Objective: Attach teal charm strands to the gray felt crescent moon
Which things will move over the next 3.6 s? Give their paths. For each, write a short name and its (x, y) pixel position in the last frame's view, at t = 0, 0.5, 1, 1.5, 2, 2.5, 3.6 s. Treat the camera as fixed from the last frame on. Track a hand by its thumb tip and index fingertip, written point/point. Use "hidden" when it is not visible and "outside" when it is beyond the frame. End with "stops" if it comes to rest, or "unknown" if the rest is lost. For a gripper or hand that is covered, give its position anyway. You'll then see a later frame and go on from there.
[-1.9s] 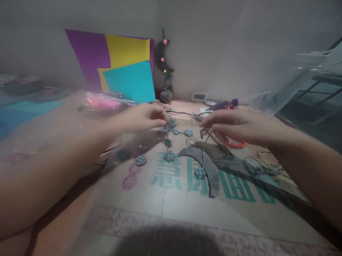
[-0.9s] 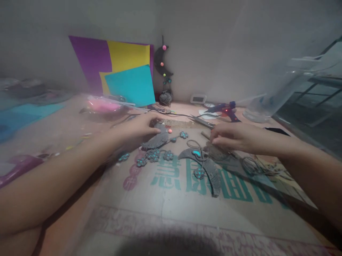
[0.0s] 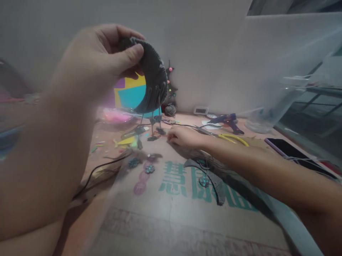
gray felt crescent moon with charm strands: (164, 124) (161, 96) (166, 120) (166, 135) stops
piece of gray cord: (199, 153) (199, 153) (199, 153) (199, 153) (202, 154) (208, 153) (201, 155)
right hand: (171, 143)/(167, 142) (155, 121)/(148, 126) (164, 141)/(156, 151) (205, 154)/(201, 154) (209, 163)/(210, 166) (212, 148)/(213, 149) (213, 156)/(209, 159)

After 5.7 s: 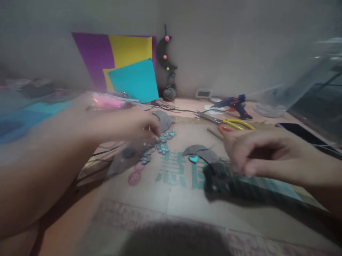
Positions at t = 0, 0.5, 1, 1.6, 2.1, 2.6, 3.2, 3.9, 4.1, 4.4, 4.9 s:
teal and gray flower charm with cord: hidden (182, 203) (175, 189) (159, 176) (149, 168) (154, 167) (154, 170) (156, 170) (156, 170) (154, 168) hidden
teal and gray flower charm: hidden (154, 180) (164, 184) stops
piece of gray cord: hidden (178, 180) (174, 167) hidden hidden hidden (156, 148) hidden hidden hidden (209, 138)
right hand: (231, 169)/(235, 176) (178, 169)/(181, 173) (175, 157)/(178, 160) (165, 149)/(168, 153) (155, 137)/(158, 137) (156, 137)/(159, 139) (159, 139)/(161, 140) (158, 140)/(158, 140) (157, 140)/(158, 141) (158, 138)/(160, 140) (194, 125)/(196, 128)

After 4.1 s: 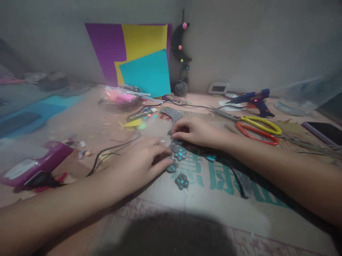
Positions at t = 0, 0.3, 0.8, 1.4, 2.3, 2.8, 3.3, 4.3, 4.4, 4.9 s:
scissors with red and yellow handles: (241, 122) (241, 122) (243, 123) (246, 124) (263, 137) (280, 149) (279, 151) (258, 127) (270, 129) (270, 129)
piece of gray cord: hidden hidden (239, 136) (243, 148) (217, 122) (221, 122) (223, 121) (243, 147) (244, 147) (226, 143)
left hand: (171, 159)/(171, 157) (169, 149)/(170, 149) (225, 140)/(215, 137) (232, 133)/(230, 143) (214, 118)/(211, 104) (219, 118)/(213, 100) (223, 122)/(215, 102) (231, 129)/(222, 132) (235, 131)/(227, 134) (223, 140)/(225, 141)
right hand: (173, 136)/(173, 137) (176, 134)/(176, 136) (224, 120)/(224, 124) (259, 122)/(251, 113) unknown

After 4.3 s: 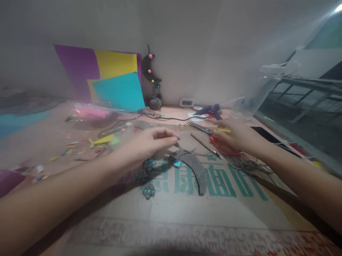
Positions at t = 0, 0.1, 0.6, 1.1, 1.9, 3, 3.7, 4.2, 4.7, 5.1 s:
blue hot glue gun: (211, 110) (211, 110) (211, 110) (211, 110) (211, 110) (211, 110) (211, 110) (211, 110) (219, 104) (226, 99)
teal heart charm: (177, 164) (177, 164) (177, 164) (177, 164) (184, 158) (185, 157) (183, 153) (178, 151) (177, 147) (178, 147)
piece of gray cord: (191, 151) (192, 152) (182, 150) (186, 154) (189, 160) hidden hidden (188, 149) (193, 151) (194, 152)
left hand: (181, 138)/(178, 141) (183, 140)/(181, 142) (180, 148)/(183, 148) (176, 164)/(177, 163) (185, 157)/(189, 156) (187, 161)/(186, 154) (186, 156)/(184, 150) (181, 151)/(180, 148) (179, 147)/(177, 145) (179, 147)/(178, 146)
right hand: (214, 133)/(210, 126) (208, 131)/(203, 132) (187, 150)/(184, 155) (190, 160)/(193, 161) (190, 164)/(191, 167) (186, 162)/(188, 166) (184, 166)/(185, 165) (200, 144)/(203, 151) unknown

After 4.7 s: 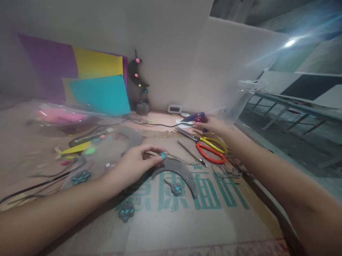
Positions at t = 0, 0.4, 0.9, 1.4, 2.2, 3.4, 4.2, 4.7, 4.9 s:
blue hot glue gun: (205, 112) (211, 108) (208, 155) (208, 156) stops
piece of gray cord: (179, 160) (180, 161) (173, 159) (171, 158) (172, 158) hidden hidden hidden hidden

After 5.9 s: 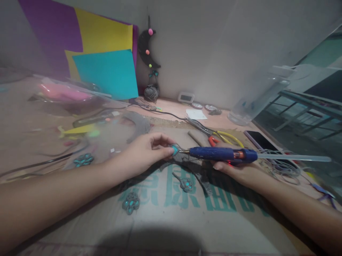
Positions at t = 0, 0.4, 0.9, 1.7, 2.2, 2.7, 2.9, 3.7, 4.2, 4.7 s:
blue hot glue gun: (224, 155) (222, 149) (224, 104) (215, 112) stops
teal heart charm: (175, 150) (175, 149) (174, 147) (174, 148) (175, 150) (178, 156) (179, 156) (178, 156) (179, 157) (179, 160)
piece of gray cord: hidden hidden (193, 155) (192, 156) (183, 153) (184, 156) (184, 156) (184, 154) stops
left hand: (176, 150)/(174, 147) (176, 149)/(173, 146) (177, 148)/(172, 142) (177, 149)/(173, 143) (177, 152)/(175, 146) (178, 155)/(177, 153) (179, 155)/(176, 153) (180, 157)/(178, 150) (179, 158)/(178, 155) (178, 157)/(176, 158)
right hand: (210, 163)/(208, 160) (209, 155)/(212, 159) (220, 110)/(218, 112) (211, 137)/(214, 138) (185, 170)/(184, 174) (188, 157)/(186, 160) (187, 158)/(186, 161) (186, 159)/(185, 162) (185, 160)/(185, 162) (183, 161)/(185, 163)

